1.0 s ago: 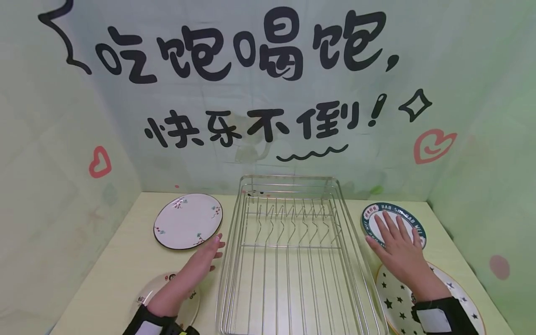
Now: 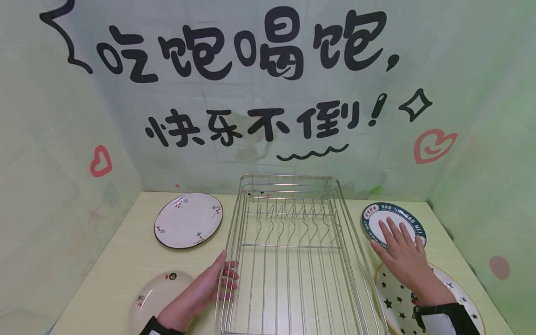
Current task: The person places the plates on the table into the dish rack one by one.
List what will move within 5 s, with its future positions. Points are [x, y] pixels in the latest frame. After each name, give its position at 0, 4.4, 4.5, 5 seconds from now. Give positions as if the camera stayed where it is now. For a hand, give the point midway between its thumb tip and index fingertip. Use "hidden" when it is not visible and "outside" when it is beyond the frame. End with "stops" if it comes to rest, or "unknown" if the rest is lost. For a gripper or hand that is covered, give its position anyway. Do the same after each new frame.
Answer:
orange-rimmed plate with black stars and cat: [428, 303] [431, 256] [431, 253] [439, 250]
right hand: [369, 229] [461, 233] [458, 229] [457, 213]

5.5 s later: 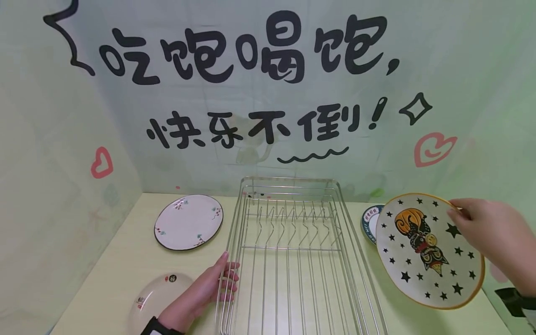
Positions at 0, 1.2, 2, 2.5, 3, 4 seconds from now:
orange-rimmed plate with black stars and cat: [430, 251] [409, 217] [376, 212] [369, 207] [366, 205] [355, 201]
right hand: [438, 206] [422, 177] [389, 173] [382, 170] [376, 170] [364, 171]

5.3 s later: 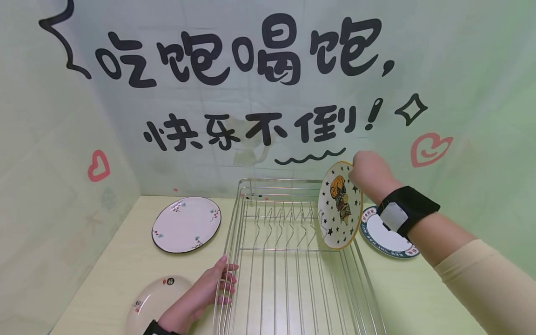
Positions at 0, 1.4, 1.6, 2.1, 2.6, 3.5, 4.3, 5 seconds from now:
orange-rimmed plate with black stars and cat: [340, 206] [333, 214] stops
left hand: [231, 258] [231, 258] [231, 258] [231, 257] [230, 258] [230, 258] [230, 256] [213, 256]
right hand: [349, 177] [341, 185] [340, 186] [354, 180] [358, 218] [348, 268] [343, 271] [344, 271]

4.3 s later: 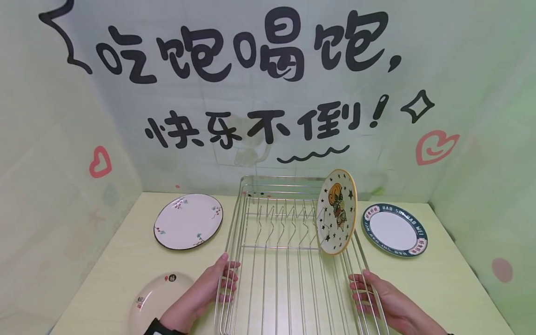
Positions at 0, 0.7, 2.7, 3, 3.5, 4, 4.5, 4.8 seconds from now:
beige plate with small red and black motifs: [162, 306] [162, 306] hidden [164, 307] [168, 302] [167, 287] [177, 275] [190, 269]
left hand: [232, 255] [216, 255] unknown

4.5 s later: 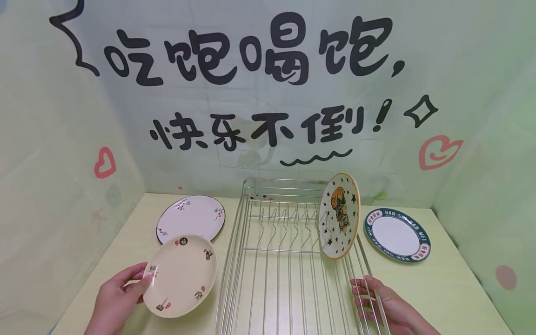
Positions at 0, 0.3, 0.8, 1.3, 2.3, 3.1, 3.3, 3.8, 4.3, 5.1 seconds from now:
beige plate with small red and black motifs: [179, 276] [192, 270] [212, 265] [236, 270] [261, 285] [266, 285] [267, 286] [267, 287] [266, 284] [272, 288]
left hand: [154, 263] [166, 254] [184, 247] [208, 248] [232, 256] [236, 255] [237, 255] [237, 256] [236, 255] [242, 265]
right hand: [348, 273] [348, 274] [348, 274] [347, 273] [349, 274] [379, 255] [364, 257] [313, 265] [297, 270] [300, 272]

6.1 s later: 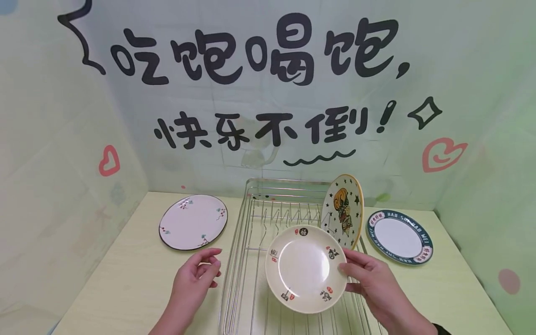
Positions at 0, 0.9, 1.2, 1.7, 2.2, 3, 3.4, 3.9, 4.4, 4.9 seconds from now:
beige plate with small red and black motifs: [307, 269] [333, 210] [338, 192] [339, 188] [334, 188] [328, 208] [326, 213] [322, 216] [319, 217] [316, 222]
left hand: [220, 253] [230, 261] [231, 263] [230, 265] [232, 266] [233, 268] stops
right hand: [332, 252] [358, 195] [360, 177] [352, 171] [339, 170] [332, 183] [328, 185] [322, 190] [320, 192] [316, 198]

